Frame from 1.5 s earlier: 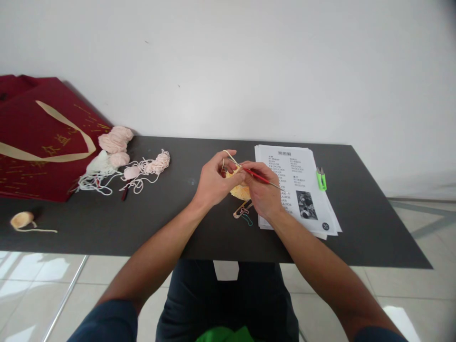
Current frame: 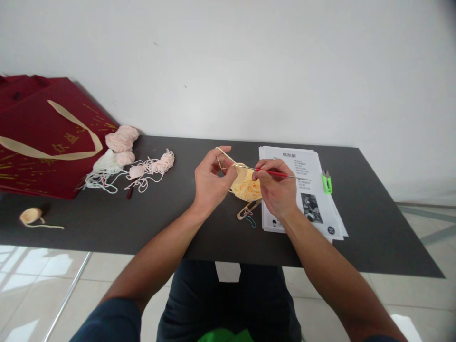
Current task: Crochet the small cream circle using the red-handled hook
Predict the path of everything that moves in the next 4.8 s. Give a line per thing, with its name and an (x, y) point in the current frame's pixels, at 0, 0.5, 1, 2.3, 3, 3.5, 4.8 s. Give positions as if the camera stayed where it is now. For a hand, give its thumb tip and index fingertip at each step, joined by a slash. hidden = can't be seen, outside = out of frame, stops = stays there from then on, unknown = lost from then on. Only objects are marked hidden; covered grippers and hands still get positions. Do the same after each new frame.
red-handled crochet hook: (274, 174) (266, 183) (260, 185) (270, 170) (278, 171) (281, 172) (270, 167)
small cream crochet circle: (239, 175) (239, 171) (239, 172) (242, 172) (239, 179) (235, 184) (239, 177)
left hand: (235, 168)/(231, 149) (232, 163)/(228, 152) (236, 164)/(225, 148) (240, 167)/(232, 148) (237, 171)/(230, 141) (238, 176)/(242, 152) (239, 170)/(237, 148)
right hand: (257, 172)/(264, 171) (249, 177)/(250, 173) (247, 179)/(245, 173) (255, 169)/(258, 165) (259, 170)/(265, 170) (262, 172)/(269, 171) (260, 163)/(260, 167)

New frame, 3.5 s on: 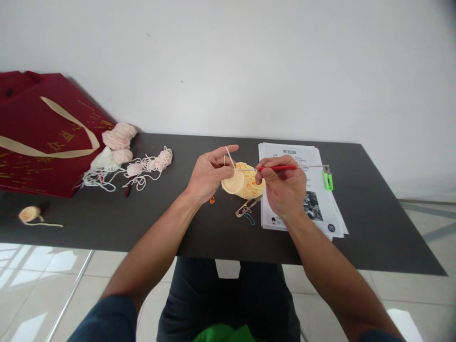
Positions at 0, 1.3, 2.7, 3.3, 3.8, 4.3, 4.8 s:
red-handled crochet hook: (280, 168) (269, 164) (269, 166) (272, 171) (269, 166) (260, 168) (259, 167)
small cream crochet circle: (233, 181) (237, 174) (223, 180) (217, 189) (222, 181) (234, 176) (237, 179)
left hand: (236, 173)/(240, 149) (237, 167)/(235, 145) (236, 176)/(240, 150) (227, 188)/(250, 171) (237, 180)/(238, 165) (241, 172)/(230, 139) (243, 172)/(240, 152)
right hand: (261, 168)/(268, 168) (259, 159)/(259, 163) (257, 168)/(263, 167) (259, 176)/(265, 173) (260, 168)/(264, 167) (253, 164)/(251, 165) (251, 164)/(252, 166)

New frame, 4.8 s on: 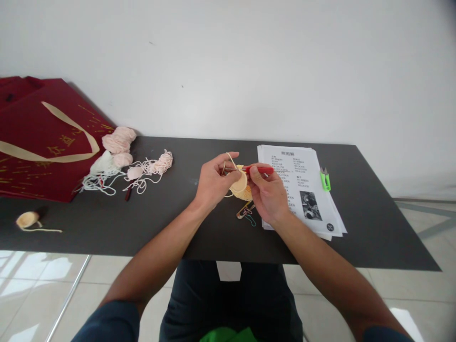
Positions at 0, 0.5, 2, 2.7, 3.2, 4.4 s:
red-handled crochet hook: (259, 169) (260, 169) (262, 171) (261, 190) (265, 171) (278, 167)
small cream crochet circle: (238, 181) (241, 180) (240, 183) (235, 177) (235, 179) (227, 187)
left hand: (243, 174)/(240, 155) (244, 172)/(237, 153) (245, 173)/(234, 144) (242, 166)/(227, 142) (243, 169)/(233, 147) (236, 180)/(245, 156)
right hand: (252, 166)/(252, 168) (246, 171)/(253, 168) (254, 164)/(254, 168) (246, 181)/(245, 172) (254, 169)/(255, 167) (270, 167)/(272, 170)

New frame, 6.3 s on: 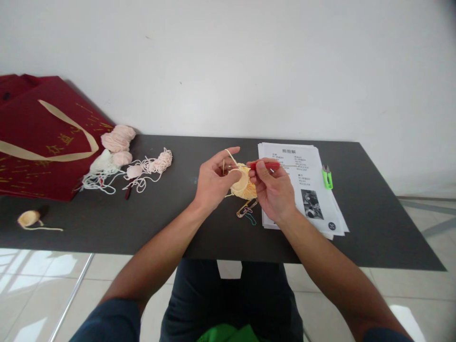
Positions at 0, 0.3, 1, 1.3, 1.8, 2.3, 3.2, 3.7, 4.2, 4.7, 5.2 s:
red-handled crochet hook: (264, 165) (267, 166) (281, 168) (277, 176) (257, 191) (275, 168) (284, 172) (268, 164) (265, 168) (263, 178) (275, 166)
small cream crochet circle: (239, 180) (240, 179) (237, 179) (237, 178) (235, 170) (238, 176) (235, 181) (239, 175) (238, 176) (233, 175) (229, 177)
left hand: (243, 173)/(240, 149) (243, 173)/(239, 149) (238, 170)/(235, 150) (237, 168)/(233, 152) (236, 161)/(229, 147) (240, 169)/(236, 148) (239, 171)/(240, 155) (240, 168)/(237, 152) (242, 167)/(234, 146) (240, 161)/(234, 146) (239, 168)/(236, 147)
right hand: (258, 161)/(258, 164) (260, 162)/(262, 166) (266, 165)/(270, 167) (258, 171)/(261, 171) (243, 185)/(241, 177) (259, 167)/(263, 166) (263, 170)/(273, 170) (260, 161)/(262, 163) (254, 166)/(256, 163) (249, 174)/(252, 166) (264, 165)/(268, 164)

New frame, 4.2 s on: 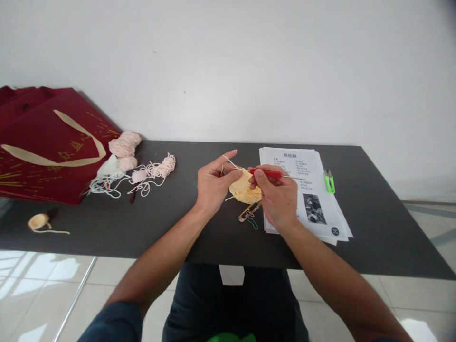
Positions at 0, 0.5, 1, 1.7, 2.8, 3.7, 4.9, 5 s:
red-handled crochet hook: (266, 173) (264, 182) (275, 171) (273, 170) (245, 162) (238, 153) (254, 157) (258, 161)
small cream crochet circle: (240, 181) (235, 179) (231, 181) (225, 187) (230, 180) (229, 175) (243, 188) (242, 190)
orange stitch marker: (216, 207) (216, 207) (216, 207) (216, 207) (216, 207) hidden (258, 169) (259, 165)
left hand: (243, 172)/(236, 151) (241, 166)/(235, 151) (241, 173)/(237, 152) (236, 179)/(240, 167) (240, 174)/(234, 168) (237, 167)/(230, 163) (250, 182)/(244, 174) (251, 185)/(247, 177)
right hand: (255, 171)/(257, 168) (250, 178)/(253, 171) (265, 170)/(269, 169) (265, 170)/(269, 171) (250, 171)/(254, 176) (221, 207)/(215, 211) (259, 168)/(251, 158) (260, 168)/(253, 158)

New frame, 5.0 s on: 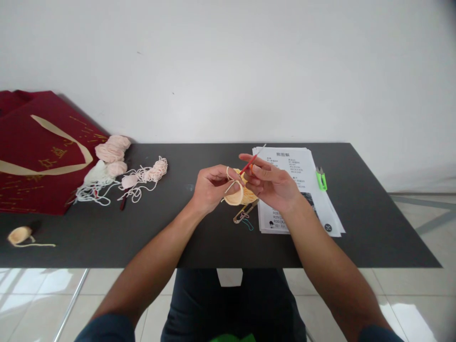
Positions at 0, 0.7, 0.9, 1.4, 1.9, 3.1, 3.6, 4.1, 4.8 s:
red-handled crochet hook: (249, 163) (249, 169) (251, 168) (250, 165) (238, 172) (240, 166) (228, 158) (224, 159) (220, 159)
small cream crochet circle: (234, 193) (238, 195) (239, 195) (240, 202) (243, 208) (237, 194) (234, 183) (229, 182) (227, 180)
orange stitch marker: (251, 167) (248, 170) (247, 171) (250, 172) (245, 176) (246, 174) (244, 178) (238, 178) (236, 177)
left hand: (243, 188)/(239, 180) (246, 192)/(246, 173) (247, 191)/(244, 175) (247, 200)/(248, 182) (250, 205)/(252, 197) (247, 193)/(239, 179) (242, 184)/(236, 174) (238, 181)/(236, 173) (237, 176)/(233, 170)
right hand: (251, 170)/(245, 160) (246, 171)/(245, 165) (245, 172)/(243, 163) (250, 171)/(248, 163) (246, 174)/(250, 172) (246, 172)/(243, 166) (243, 179)/(245, 176) (240, 179)/(239, 176) (233, 178)/(236, 179)

